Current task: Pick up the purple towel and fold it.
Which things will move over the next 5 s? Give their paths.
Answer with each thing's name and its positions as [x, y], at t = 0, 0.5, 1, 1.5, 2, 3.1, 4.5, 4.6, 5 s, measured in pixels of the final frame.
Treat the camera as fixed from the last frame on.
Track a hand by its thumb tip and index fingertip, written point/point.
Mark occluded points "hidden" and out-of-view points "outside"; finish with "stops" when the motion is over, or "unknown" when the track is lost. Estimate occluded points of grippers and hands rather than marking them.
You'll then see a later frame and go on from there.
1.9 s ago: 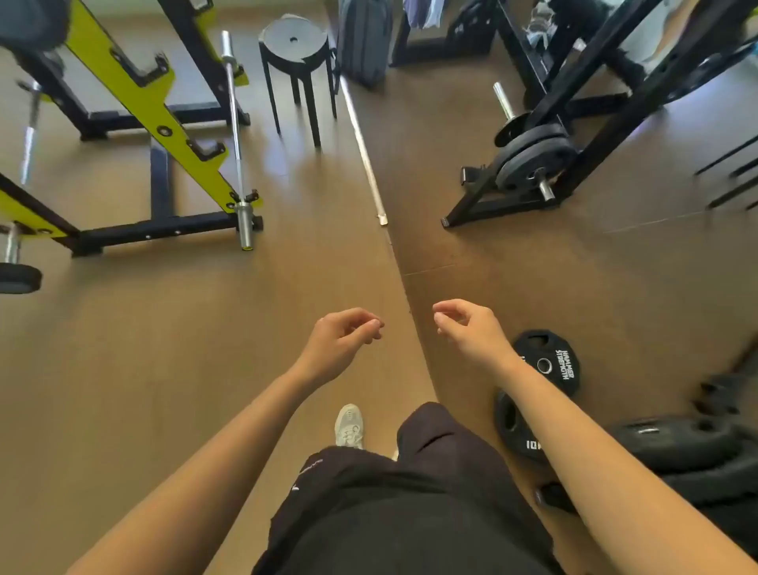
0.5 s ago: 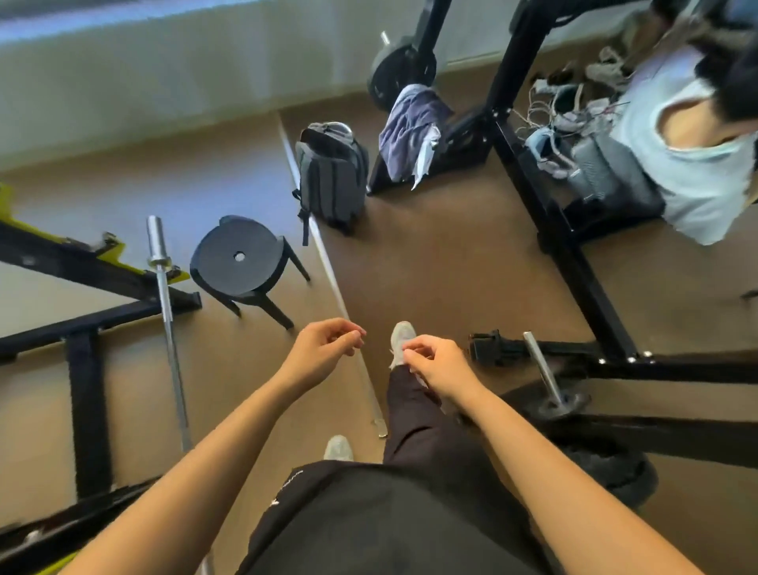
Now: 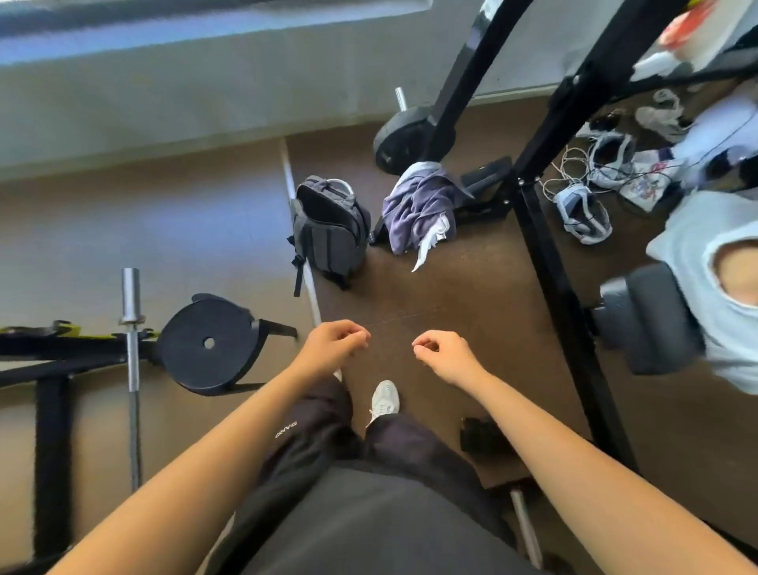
purple towel: [417, 207] [417, 207] [415, 221] [418, 209] [407, 232] [270, 157] [290, 233] [286, 237] [283, 250]
left hand: [363, 338]/[367, 343] [360, 222]/[362, 229] [381, 194]/[385, 196] [405, 183]/[402, 177] [386, 196]/[377, 193] [160, 72]/[174, 73] [243, 216]/[250, 212] [238, 215]/[241, 212] [242, 229]/[247, 218]
right hand: [416, 350]/[412, 349] [421, 224]/[416, 222] [439, 184]/[442, 179] [436, 170]/[439, 173] [424, 149]/[422, 137] [325, 107]/[319, 114] [268, 219]/[266, 215] stops

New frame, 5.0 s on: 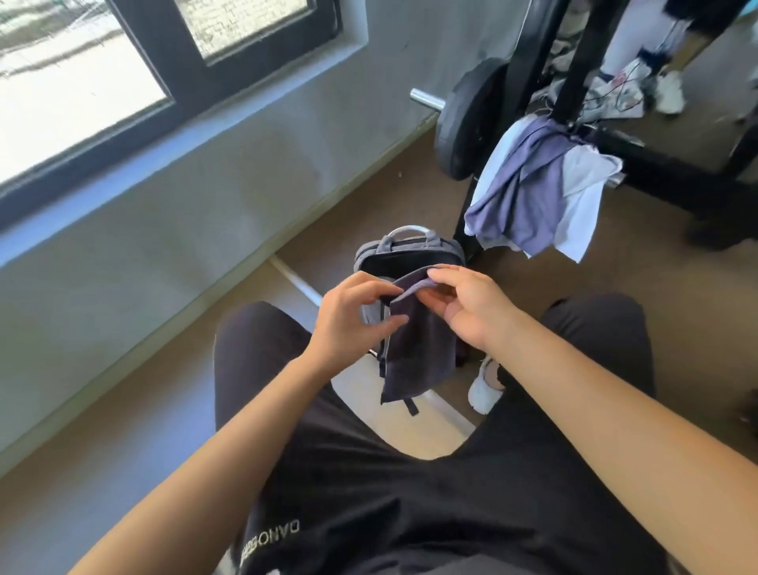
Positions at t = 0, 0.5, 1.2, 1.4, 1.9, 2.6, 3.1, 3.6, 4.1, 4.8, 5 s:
purple towel: [418, 338] [412, 322] [432, 350] [440, 321] [428, 305] [447, 309] [466, 296] [467, 288] [411, 305] [400, 364] [397, 332]
left hand: [401, 315]/[401, 292] [406, 284]/[406, 270] [405, 351]/[396, 347] [417, 348]/[413, 340] [410, 290]/[402, 275] [378, 321]/[383, 311] [389, 331]/[417, 329] [402, 322]/[399, 321] [328, 295]/[337, 292] [314, 320]/[325, 314] [312, 309]/[324, 306]
right hand: [430, 273]/[428, 266] [440, 293]/[435, 280] [434, 294]/[430, 284] [449, 268]/[441, 260] [432, 266]/[418, 258] [456, 245]/[458, 253] [467, 220]/[468, 230] [498, 199]/[500, 219] [484, 276]/[483, 290] [473, 305]/[470, 310] [472, 296]/[468, 300]

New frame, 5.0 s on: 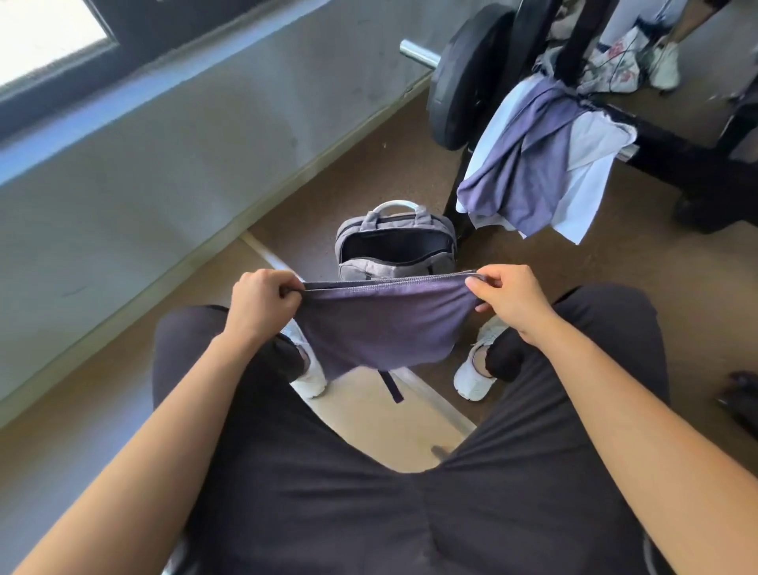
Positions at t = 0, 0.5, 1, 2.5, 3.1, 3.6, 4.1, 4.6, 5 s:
purple towel: [385, 322] [401, 294] [395, 318] [413, 292] [426, 274] [429, 272] [395, 308] [419, 296] [430, 299]
left hand: [287, 296]/[301, 293] [313, 268]/[311, 257] [387, 295]/[388, 281] [381, 326]/[391, 320] [392, 319]/[393, 305] [356, 305]/[367, 294] [313, 318]/[322, 316] [316, 310]/[321, 304] [334, 306]/[335, 310]
right hand: [469, 281]/[465, 286] [490, 246]/[494, 266] [408, 297]/[406, 293] [428, 258]/[433, 257] [450, 229]/[450, 227] [477, 233]/[484, 239] [468, 292]/[477, 295] [478, 261]/[478, 264] [496, 252]/[495, 263]

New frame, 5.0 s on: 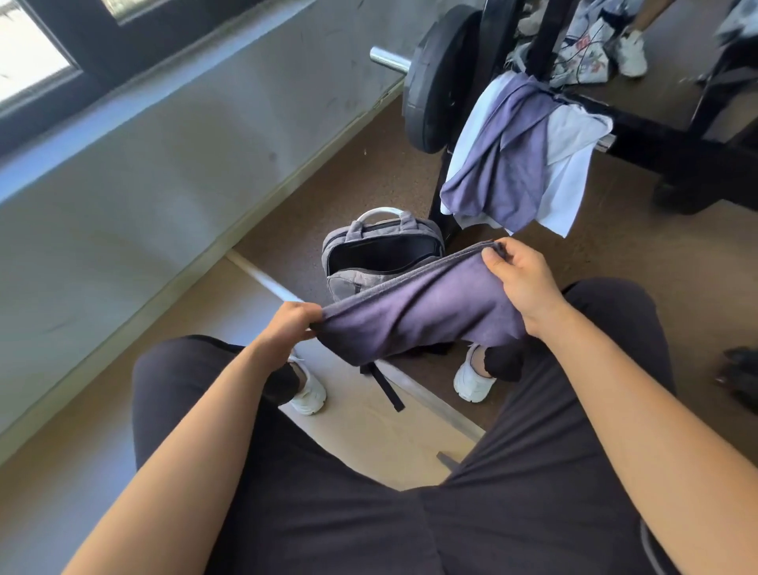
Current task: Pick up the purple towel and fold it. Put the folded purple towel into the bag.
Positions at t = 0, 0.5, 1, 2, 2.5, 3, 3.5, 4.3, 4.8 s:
purple towel: [420, 306] [401, 307] [401, 318] [395, 305] [392, 318] [408, 308] [404, 313] [383, 291] [370, 233]
gray backpack: [379, 261] [379, 261] [379, 261] [379, 261] [379, 261] [379, 261] [379, 261] [379, 261] [381, 231]
left hand: [323, 321]/[324, 325] [325, 290]/[337, 295] [361, 293]/[353, 299] [380, 289]/[392, 315] [383, 326]/[358, 318] [405, 324]/[406, 298] [382, 303]/[373, 287] [392, 306]/[390, 266] [364, 249]/[375, 221]
right hand: [483, 252]/[483, 264] [483, 256]/[478, 273] [442, 276]/[436, 283] [422, 281]/[406, 280] [413, 293]/[408, 293] [425, 282]/[411, 290] [410, 280]/[404, 282] [420, 257]/[420, 269] [410, 265]/[409, 241]

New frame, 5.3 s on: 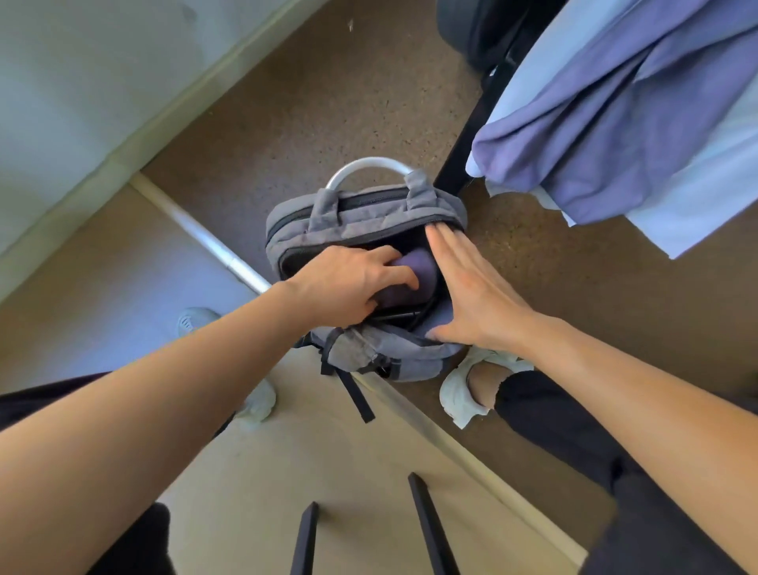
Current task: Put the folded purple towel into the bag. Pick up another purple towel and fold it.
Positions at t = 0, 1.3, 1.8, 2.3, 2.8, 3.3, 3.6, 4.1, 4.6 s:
purple towel: [616, 107] [616, 107] [616, 107] [680, 40] [640, 53] [582, 95] [539, 219] [396, 364] [356, 416]
gray backpack: [365, 273] [367, 274] [354, 329] stops
left hand: [370, 293]/[409, 276] [398, 296]/[409, 299] [481, 187]/[505, 177] [640, 54]/[628, 53] [572, 53]/[576, 83] [442, 134]/[443, 118] [450, 253]/[449, 221] [460, 292]/[477, 325] [241, 443]/[235, 443]
right hand: [425, 334]/[434, 223] [418, 302]/[414, 222] [623, 151]/[664, 144] [754, 91]/outside outside [697, 79]/outside [696, 102]/outside [452, 324]/[439, 316] [515, 383]/[504, 396]

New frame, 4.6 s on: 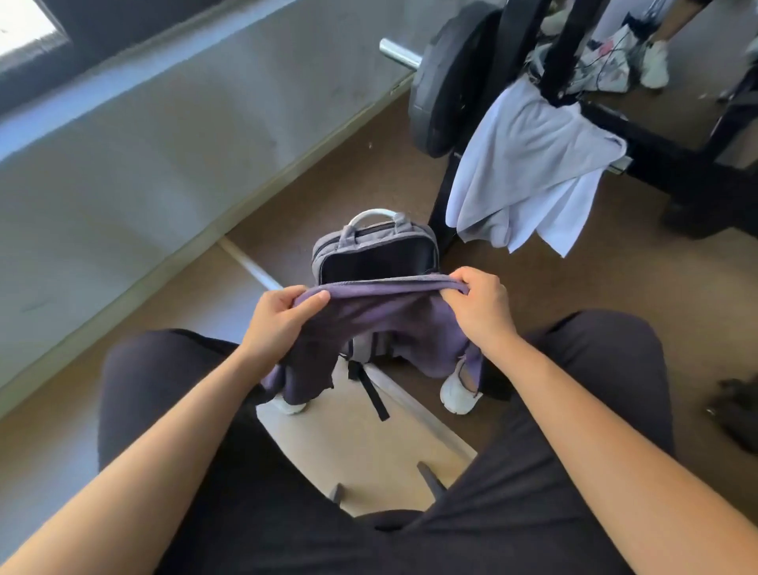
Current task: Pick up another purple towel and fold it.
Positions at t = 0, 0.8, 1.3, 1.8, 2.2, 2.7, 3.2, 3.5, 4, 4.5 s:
purple towel: [373, 311] [372, 313] [385, 326] [370, 348] [372, 343] [374, 348] [370, 340] [360, 361] [400, 342] [400, 330]
left hand: [326, 292]/[315, 316] [279, 311]/[266, 323] [314, 307]/[323, 320] [367, 334]/[379, 308] [367, 330]/[369, 322] [372, 334]/[366, 326] [361, 312]/[354, 312] [369, 322]/[366, 319] [381, 351]/[382, 339] [362, 329]/[366, 331]
right hand: [449, 284]/[443, 289] [495, 285]/[489, 280] [448, 283]/[459, 297] [367, 326]/[361, 316] [382, 318]/[373, 311] [385, 312]/[380, 304] [386, 311]/[401, 281] [369, 334]/[359, 312] [399, 295]/[399, 297] [420, 276]/[419, 278]

